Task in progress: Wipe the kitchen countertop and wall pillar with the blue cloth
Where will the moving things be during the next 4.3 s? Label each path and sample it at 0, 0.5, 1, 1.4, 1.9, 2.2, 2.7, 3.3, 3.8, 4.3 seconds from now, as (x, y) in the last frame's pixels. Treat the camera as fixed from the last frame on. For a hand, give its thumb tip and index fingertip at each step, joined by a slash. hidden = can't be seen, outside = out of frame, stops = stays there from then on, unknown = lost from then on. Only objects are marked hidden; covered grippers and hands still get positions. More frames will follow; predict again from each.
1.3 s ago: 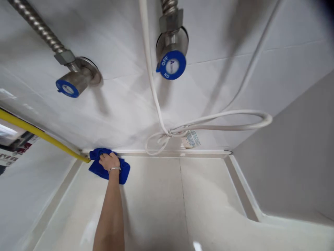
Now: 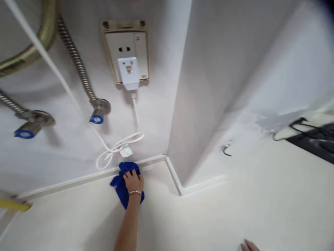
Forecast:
blue cloth: (127, 184) (151, 184) (177, 218) outside outside outside outside outside (158, 207) (153, 178)
left hand: (137, 173)/(134, 169) (163, 191)/(162, 178) unknown

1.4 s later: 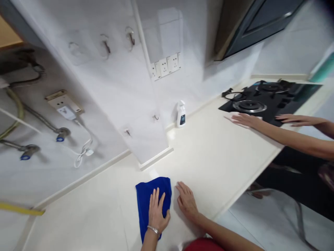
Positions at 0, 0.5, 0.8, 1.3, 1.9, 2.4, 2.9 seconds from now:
blue cloth: (152, 202) (151, 204) (145, 221) (145, 218) (126, 213) (127, 186) (124, 170)
left hand: (163, 213)/(164, 195) (147, 229)/(150, 210) (125, 247)/(137, 227) (155, 209)/(147, 201) (136, 195)/(127, 193) (137, 175)/(135, 169) (134, 162)/(132, 157)
right hand: (181, 200)/(176, 188) (164, 192)/(163, 183) (167, 211)/(164, 206) (194, 204)/(186, 197) (196, 207)/(189, 196) (194, 209)/(189, 198) (194, 206)/(187, 195)

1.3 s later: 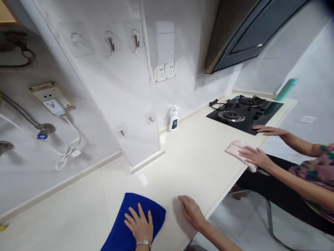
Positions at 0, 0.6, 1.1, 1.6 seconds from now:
blue cloth: (134, 224) (113, 220) (115, 191) (113, 173)
left hand: (145, 214)/(137, 206) (125, 200)/(116, 198) (127, 178)/(125, 172) (124, 164)/(123, 159)

